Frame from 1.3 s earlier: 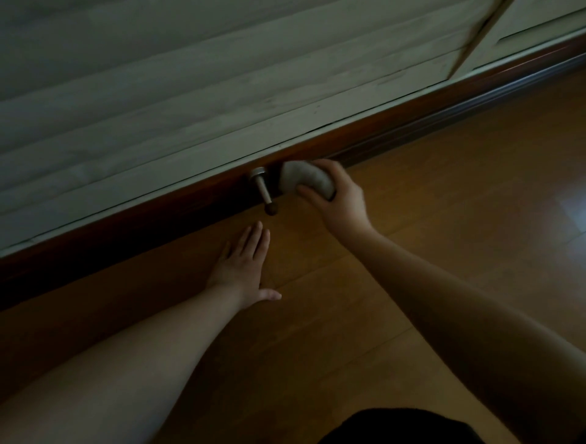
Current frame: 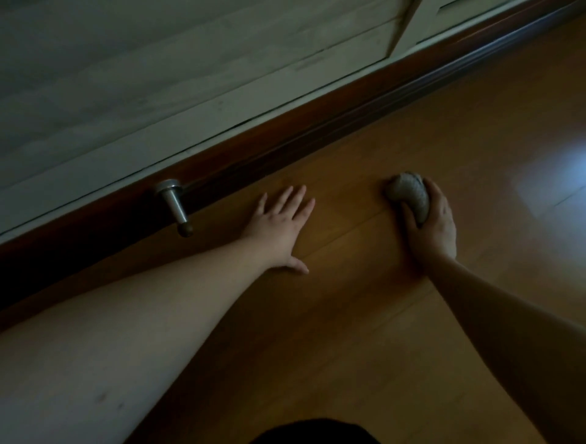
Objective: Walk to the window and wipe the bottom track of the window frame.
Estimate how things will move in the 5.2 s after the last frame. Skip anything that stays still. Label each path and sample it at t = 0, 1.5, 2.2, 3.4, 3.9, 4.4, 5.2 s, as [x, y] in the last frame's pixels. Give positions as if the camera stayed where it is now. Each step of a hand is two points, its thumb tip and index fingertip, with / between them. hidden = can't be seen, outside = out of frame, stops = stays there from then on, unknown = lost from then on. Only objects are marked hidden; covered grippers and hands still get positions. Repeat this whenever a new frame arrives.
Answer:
rolled gray cleaning cloth: [409, 194] hidden [404, 194] [297, 169] [360, 138] [397, 129] [397, 115]

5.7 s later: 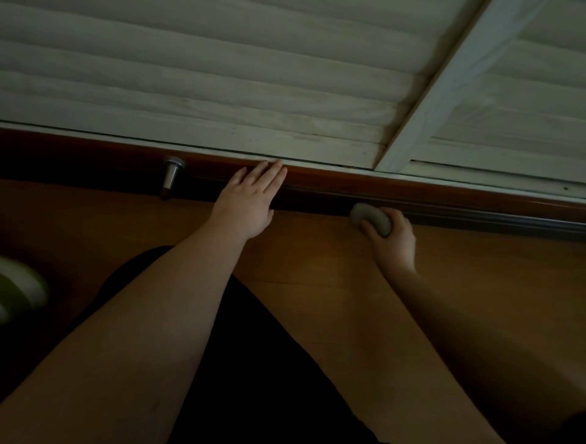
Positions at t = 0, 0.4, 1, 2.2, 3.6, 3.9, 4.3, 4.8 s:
rolled gray cleaning cloth: [372, 217] [293, 194] [395, 208] [477, 296] [477, 313] [472, 314] [475, 315] [403, 229]
left hand: [275, 204]/[282, 162] [272, 226]/[282, 162] [275, 218]/[281, 166] [387, 273]/[413, 247] [399, 308]/[399, 259] [402, 305]/[401, 254] [410, 303]/[405, 252] [391, 289]/[359, 235]
right hand: [364, 225]/[377, 211] [282, 199]/[296, 189] [390, 213]/[403, 205] [466, 304]/[492, 277] [475, 329]/[481, 296] [469, 326]/[481, 298] [467, 329]/[480, 302] [398, 239]/[408, 223]

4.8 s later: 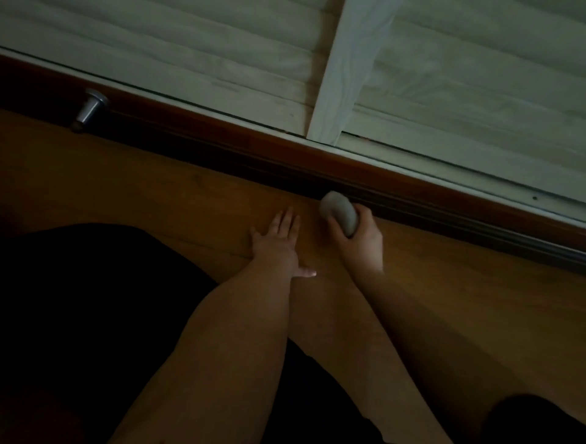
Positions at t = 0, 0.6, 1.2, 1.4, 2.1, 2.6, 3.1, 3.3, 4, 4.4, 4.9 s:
rolled gray cleaning cloth: [340, 211] [394, 226] [358, 223] [327, 206] [428, 230] [345, 203] [353, 195] [405, 209] [331, 211] [320, 203] [424, 235]
left hand: [314, 273]/[297, 212] [306, 272]/[292, 215] [307, 273]/[293, 214] [306, 269]/[295, 213] [310, 210]/[325, 177] [300, 194]/[304, 147] [291, 194]/[296, 143] [293, 195]/[299, 145] [284, 190]/[289, 139] [282, 192]/[289, 140] [287, 196]/[296, 145]
right hand: [329, 221]/[349, 207] [387, 232]/[403, 227] [349, 230]/[368, 214] [319, 213]/[336, 200] [419, 233]/[437, 227] [334, 211]/[356, 190] [347, 201]/[360, 185] [399, 217]/[412, 203] [322, 219]/[335, 201] [314, 210]/[329, 195] [417, 241]/[437, 232]

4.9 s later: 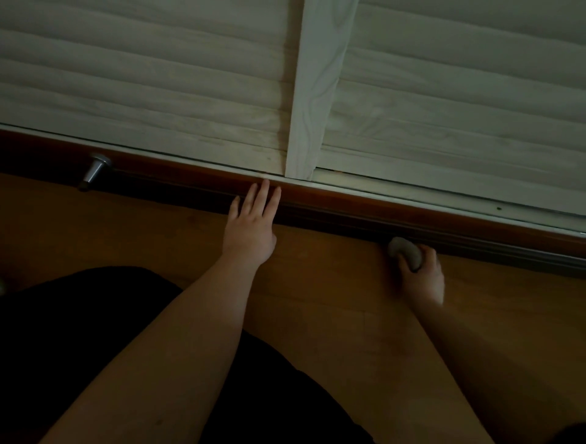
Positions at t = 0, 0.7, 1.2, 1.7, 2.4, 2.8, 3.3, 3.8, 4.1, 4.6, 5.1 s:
rolled gray cleaning cloth: [406, 252] [419, 260] [458, 310] [520, 390] [522, 388] [515, 389] [446, 294] [416, 253] [483, 267] [463, 265] [433, 250]
left hand: [273, 228]/[276, 183] [293, 254]/[318, 220] [377, 267]/[378, 246] [392, 321]/[411, 271] [401, 333]/[433, 276] [407, 331]/[431, 286] [405, 283]/[403, 245] [395, 241]/[405, 196] [393, 244]/[405, 198] [384, 250]/[403, 202] [379, 252]/[402, 201]
right hand: [399, 258]/[417, 248] [410, 264]/[426, 251] [445, 317]/[463, 292] [513, 398]/[528, 370] [529, 393]/[524, 373] [517, 403]/[518, 372] [443, 305]/[449, 282] [413, 261]/[424, 248] [478, 274]/[492, 261] [458, 273]/[473, 256] [430, 259]/[439, 240]

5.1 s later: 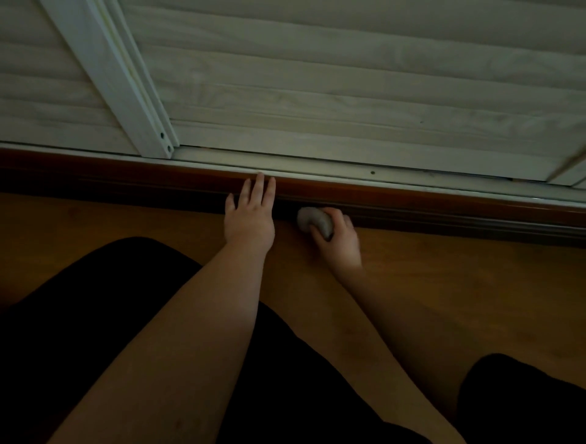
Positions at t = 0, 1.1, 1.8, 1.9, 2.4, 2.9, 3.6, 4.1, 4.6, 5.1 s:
rolled gray cleaning cloth: [315, 221] [293, 205] [379, 212] [394, 213] [440, 218] [471, 244] [504, 357] [501, 358] stops
left hand: [253, 227]/[269, 173] [257, 225]/[270, 174] [257, 225]/[269, 174] [259, 226]/[269, 175] [285, 226]/[294, 183] [354, 224]/[377, 184] [410, 310]/[451, 274] [418, 322]/[434, 290] [416, 321]/[429, 292] [391, 334]/[438, 288]
right hand: [313, 230]/[321, 210] [296, 219]/[301, 188] [374, 220]/[388, 204] [388, 221]/[403, 206] [433, 224]/[451, 213] [460, 252]/[481, 234] [498, 363]/[520, 347] [495, 365]/[523, 351] stops

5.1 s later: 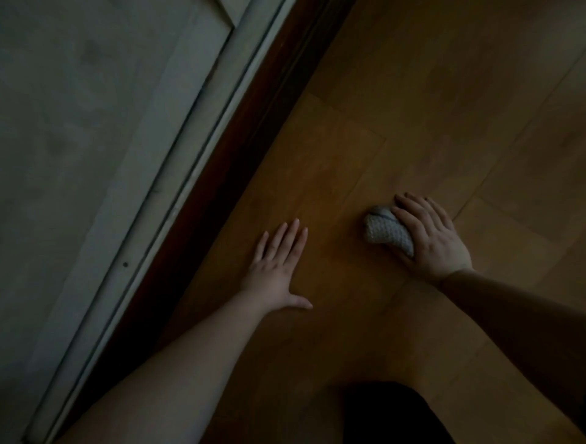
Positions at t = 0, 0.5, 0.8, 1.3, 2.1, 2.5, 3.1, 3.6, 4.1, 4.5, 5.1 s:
rolled gray cleaning cloth: [387, 231] [387, 229] [390, 232] [390, 229] [307, 117] [299, 114] [243, 242] [310, 80] [244, 182] [205, 261] [286, 195]
left hand: [311, 304]/[301, 226] [307, 303]/[305, 221] [306, 299]/[305, 219] [308, 303]/[307, 222] [219, 192]/[202, 138] [207, 182]/[206, 143] [214, 187]/[212, 143] [215, 184]/[213, 142] [213, 186]/[212, 143] [213, 184]/[212, 141] [209, 182]/[212, 139]
right hand: [387, 239]/[396, 202] [390, 239]/[397, 202] [391, 240]/[394, 204] [385, 239]/[393, 203] [308, 132]/[323, 84] [293, 133]/[316, 89] [246, 254]/[245, 213] [310, 95]/[324, 47] [237, 205]/[248, 158] [199, 282]/[204, 235] [275, 215]/[293, 176]

